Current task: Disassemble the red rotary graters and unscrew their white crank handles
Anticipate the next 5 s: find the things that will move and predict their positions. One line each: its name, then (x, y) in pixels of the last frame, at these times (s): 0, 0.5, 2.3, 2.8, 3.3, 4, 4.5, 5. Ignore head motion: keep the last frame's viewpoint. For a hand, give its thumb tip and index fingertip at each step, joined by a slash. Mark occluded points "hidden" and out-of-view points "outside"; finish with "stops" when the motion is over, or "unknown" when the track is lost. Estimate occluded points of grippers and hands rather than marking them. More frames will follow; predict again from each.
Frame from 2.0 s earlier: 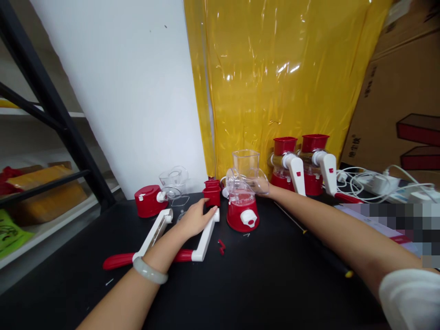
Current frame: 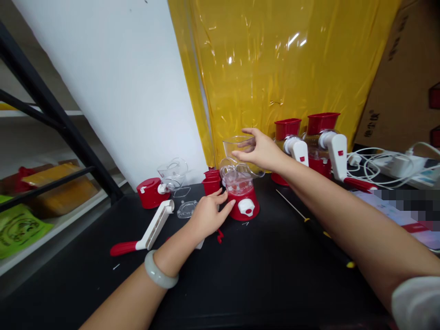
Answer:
red grater base with white knob: (243, 204) (243, 205) (129, 206) (130, 212) (135, 212) (136, 212) (134, 213) (136, 216)
clear plastic grater housing: (239, 165) (236, 165) (269, 185) stops
left hand: (209, 206)/(210, 197) (209, 208)/(207, 198) (92, 211)/(100, 188) (91, 225)/(106, 201) (91, 222)/(109, 200) (115, 213)/(109, 205) (116, 211)/(113, 204) (126, 201)/(116, 190)
right hand: (208, 159)/(215, 136) (211, 158)/(214, 141) (248, 181)/(228, 164) (248, 183)/(230, 167) (248, 182)/(230, 167) (247, 182)/(229, 166) (247, 182)/(229, 166) (246, 179)/(231, 163)

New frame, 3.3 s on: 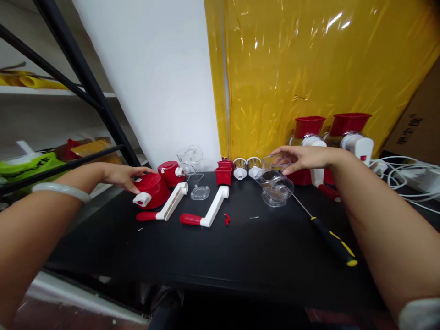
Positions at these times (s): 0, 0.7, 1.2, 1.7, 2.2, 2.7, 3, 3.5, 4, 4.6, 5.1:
clear plastic grater housing: (275, 182) (275, 182) (275, 182) (278, 180) (280, 172) (277, 164) stops
white crank handle with red grip: (212, 210) (212, 210) (212, 210) (212, 210) (212, 210) (213, 208) (214, 207) (213, 208) (214, 198) (212, 190) (208, 192)
black and yellow screwdriver: (320, 226) (320, 226) (320, 226) (320, 226) (320, 226) (320, 226) (320, 226) (320, 226) (330, 229) (275, 180) (266, 185)
left hand: (117, 193)/(131, 177) (135, 188)/(130, 181) (136, 187)/(133, 181) (145, 180)/(137, 170) (203, 198)/(197, 185) (200, 205)/(197, 188) (201, 206)/(197, 185) (194, 205)/(196, 201) (194, 196)/(195, 183) (195, 183)/(194, 173) (190, 185)/(187, 173)
right hand: (259, 177)/(244, 161) (259, 177)/(243, 159) (258, 177)/(243, 160) (258, 174)/(245, 157) (256, 167)/(251, 152) (255, 160)/(254, 148) (259, 159)/(258, 146) (262, 151)/(263, 141) (289, 243)/(304, 235) (243, 188)/(247, 185) (243, 195)/(242, 186)

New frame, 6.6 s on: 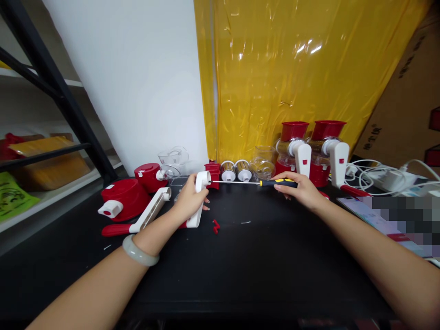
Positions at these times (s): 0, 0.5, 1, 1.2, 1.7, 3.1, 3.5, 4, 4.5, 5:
white crank handle with red grip: (197, 204) (198, 205) (198, 206) (201, 214) (204, 220) stops
left hand: (184, 195)/(180, 181) (184, 196)/(181, 182) (186, 197)/(182, 183) (191, 195)/(183, 185) (191, 186)/(188, 191) stops
right hand: (251, 190)/(249, 185) (251, 192)/(249, 185) (253, 184)/(251, 179) (260, 171)/(255, 178) (257, 174)/(260, 181) (256, 177)/(258, 182) (257, 178)/(259, 181) (261, 173)/(257, 184) (256, 177)/(261, 188) (256, 176)/(262, 187)

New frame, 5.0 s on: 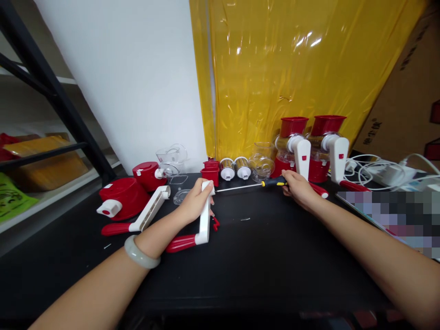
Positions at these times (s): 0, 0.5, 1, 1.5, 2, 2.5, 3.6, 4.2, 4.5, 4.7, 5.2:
right hand: (256, 173)/(261, 184) (259, 171)/(263, 182) (257, 173)/(259, 181) (256, 173)/(260, 186) (258, 173)/(261, 187) (259, 173)/(259, 183) (257, 180)/(261, 193) (260, 175)/(266, 186) (257, 175)/(265, 186) (253, 178)/(258, 190) (255, 183)/(259, 199)

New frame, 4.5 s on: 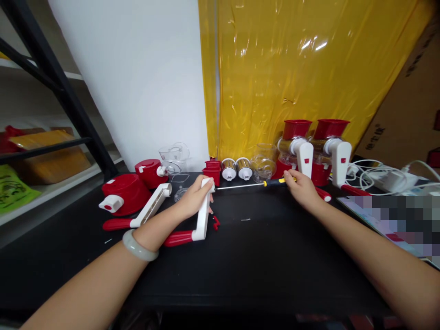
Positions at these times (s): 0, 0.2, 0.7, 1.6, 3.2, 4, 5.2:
black and yellow screwdriver: (270, 183) (269, 187) (271, 191) (271, 184) (272, 184) (270, 190) (275, 191)
right hand: (258, 176)/(265, 187) (253, 179)/(258, 191) (255, 184)/(259, 200) (262, 177)/(263, 189) (263, 178)/(269, 190) (258, 184)/(261, 197) (258, 181)/(262, 195)

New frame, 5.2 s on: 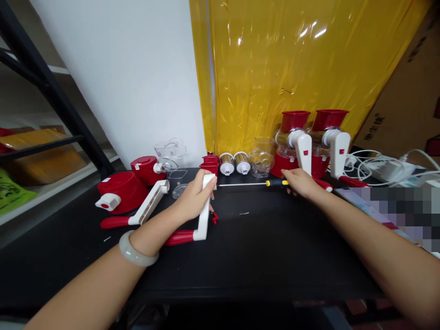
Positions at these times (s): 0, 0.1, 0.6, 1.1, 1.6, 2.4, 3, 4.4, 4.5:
right hand: (256, 174)/(260, 188) (256, 173)/(260, 188) (264, 167)/(264, 178) (260, 165)/(261, 168) (258, 170)/(261, 185) (257, 165)/(258, 172) (255, 168)/(261, 182) (252, 170)/(257, 182) (252, 169)/(257, 180)

